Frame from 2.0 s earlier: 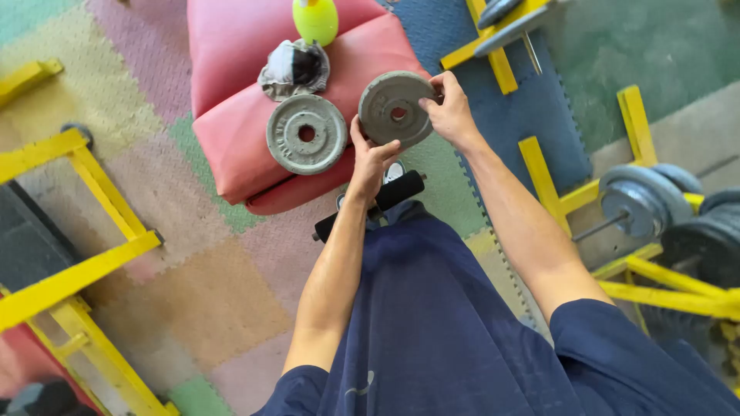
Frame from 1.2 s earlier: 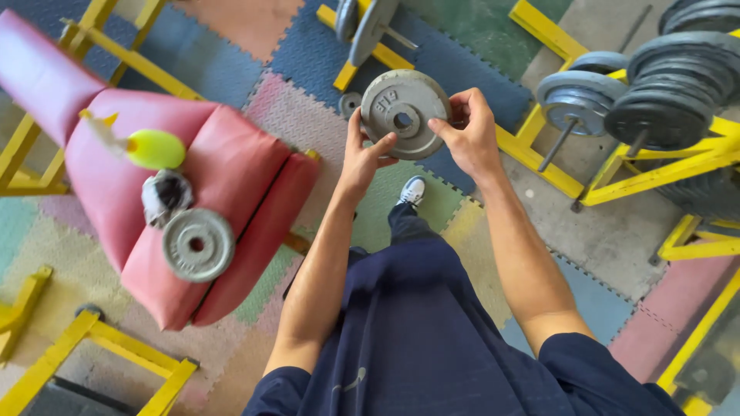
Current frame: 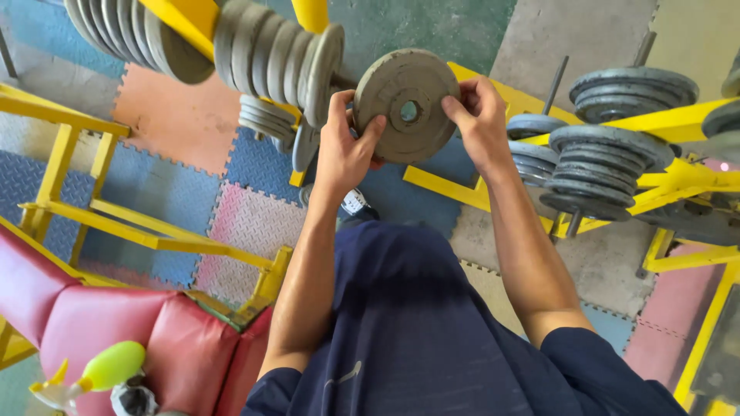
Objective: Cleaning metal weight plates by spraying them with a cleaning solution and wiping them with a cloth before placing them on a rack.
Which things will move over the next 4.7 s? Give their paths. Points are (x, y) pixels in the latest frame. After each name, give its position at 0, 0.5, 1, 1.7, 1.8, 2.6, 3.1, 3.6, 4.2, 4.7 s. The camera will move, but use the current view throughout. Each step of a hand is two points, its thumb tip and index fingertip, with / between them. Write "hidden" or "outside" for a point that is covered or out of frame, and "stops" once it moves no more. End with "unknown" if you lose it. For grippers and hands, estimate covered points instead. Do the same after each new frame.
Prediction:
small gray weight plate: (407, 106) (421, 28) outside outside outside outside outside outside hidden hidden
left hand: (382, 117)/(362, 95) (407, 27)/outside outside outside outside outside outside outside outside outside
right hand: (446, 100)/(453, 92) (462, 16)/(465, 12) outside outside outside outside outside outside outside outside

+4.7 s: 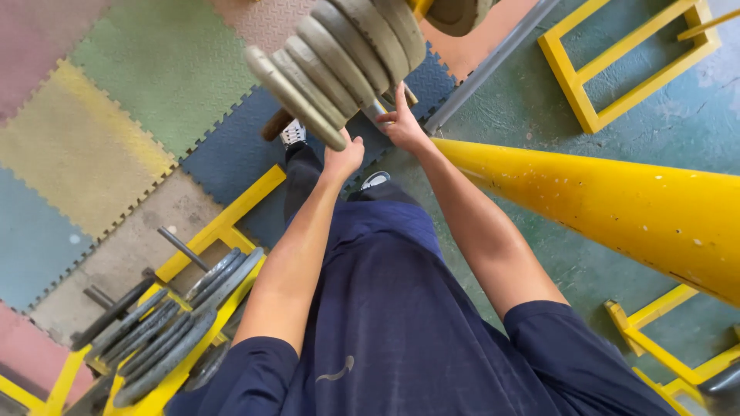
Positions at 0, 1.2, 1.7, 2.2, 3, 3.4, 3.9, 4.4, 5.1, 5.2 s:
left hand: (361, 137)/(337, 114) (236, 209)/(214, 191) (70, 125)/(34, 97) outside outside outside outside outside outside outside
right hand: (386, 129)/(403, 82) (261, 195)/(243, 186) (121, 48)/(95, 29) outside outside outside outside outside outside outside

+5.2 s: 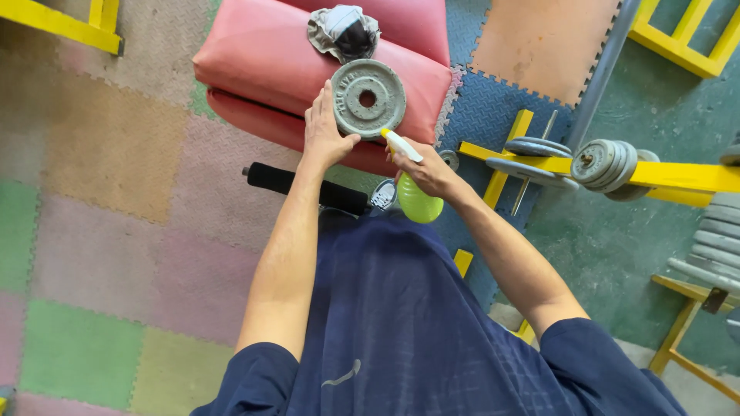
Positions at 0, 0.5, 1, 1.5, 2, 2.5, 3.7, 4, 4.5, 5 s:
small gray weight plate: (367, 98) (360, 99) (354, 92) (358, 92) (368, 115) (366, 134) (367, 133) (361, 125) (355, 112) (379, 81)
yellow-green spray bottle: (417, 192) (407, 76) (395, 14) (400, 13) (408, 47) stops
crumpled gray cloth: (343, 32) (343, 32) (343, 32) (343, 32) (344, 47) (385, 75) (386, 145) (377, 149) (388, 95) (412, 130)
left hand: (357, 138)/(324, 80) (379, 139)/(335, 68) (375, 135)/(334, 69) (379, 138)/(337, 71) (376, 163)/(348, 95) (352, 161)/(334, 99) (339, 173)/(335, 100) (333, 161)/(330, 93) (359, 157)/(373, 114) (365, 93)/(375, 51)
right hand: (395, 155)/(385, 148) (413, 54)/(425, 9) outside (400, 21)/outside (351, 47)/outside (382, 93)/(391, 82) (376, 159)/(382, 140) (373, 165)/(375, 145) (389, 97)/(390, 77) (418, 124)/(420, 108)

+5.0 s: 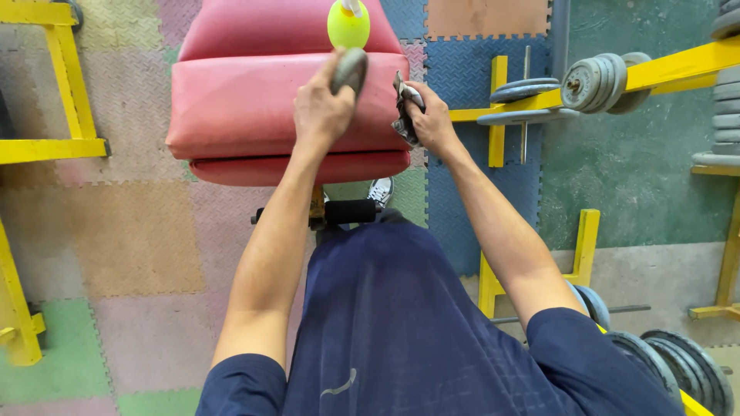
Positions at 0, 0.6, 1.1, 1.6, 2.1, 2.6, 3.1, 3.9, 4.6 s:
small gray weight plate: (348, 73) (354, 119) (369, 120) (376, 129) (379, 122) (373, 116) (377, 118) (372, 119) (362, 115)
crumpled gray cloth: (406, 109) (383, 82) (366, 133) (365, 93) (400, 127) (386, 99) (373, 78) (393, 135) (285, 71)
left hand: (343, 91)/(337, 47) (339, 137)/(317, 105) (342, 158)/(322, 94) (340, 136)/(326, 92) (339, 136)/(332, 94) (363, 146)/(328, 89) (349, 116)/(331, 84) (330, 103)/(316, 87) (307, 129)/(285, 116)
right hand: (407, 100)/(404, 84) (383, 97)/(383, 76) (352, 166)/(347, 154) (371, 101)/(364, 94) (398, 151)/(395, 143) (387, 118)/(381, 104) (371, 83)/(374, 79) (393, 163)/(383, 141) (347, 86)/(329, 78)

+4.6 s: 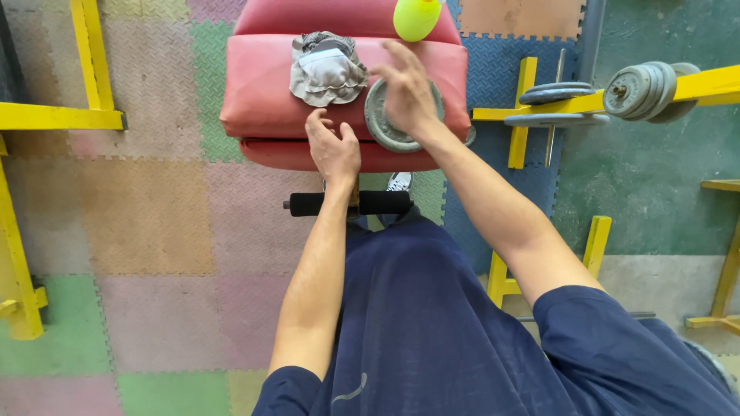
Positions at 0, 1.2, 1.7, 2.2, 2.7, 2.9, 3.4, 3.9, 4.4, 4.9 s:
small gray weight plate: (401, 113) (501, 181) (638, 241) (720, 263) outside outside outside outside outside outside
left hand: (343, 125)/(322, 109) (479, 180)/(472, 161) (642, 247)/(633, 218) (736, 271)/(734, 241) outside outside outside outside outside outside
right hand: (388, 82)/(371, 74) (520, 184)/(541, 192) (643, 246)/(646, 250) (713, 270)/(705, 272) (724, 267)/(715, 270) outside/(737, 275) outside outside outside outside

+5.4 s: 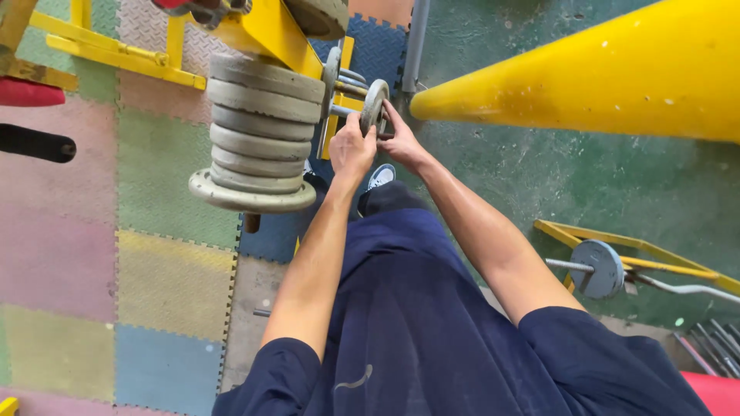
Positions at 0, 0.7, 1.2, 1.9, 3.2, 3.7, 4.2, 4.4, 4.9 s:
small gray weight plate: (375, 107) (338, 63) (326, 66) (298, 28) hidden hidden hidden hidden hidden
larger gray barbell plate: (252, 196) (252, 196) (252, 196) (252, 196) (332, 199) (293, 176) (202, 178) (155, 163) (51, 132)
left hand: (374, 127)/(361, 117) (339, 80)/(330, 75) (315, 105)/(315, 108) (312, 103)/(307, 86) (246, 248)/(224, 229) (191, 211)/(170, 192) (19, 187)/(41, 175) outside outside
right hand: (372, 141)/(385, 97) (334, 98)/(346, 59) (328, 98)/(335, 50) (325, 101)/(315, 78) (317, 241)/(331, 229) (266, 220)/(281, 208) (96, 206)/(110, 199) (27, 177)/(42, 170) outside

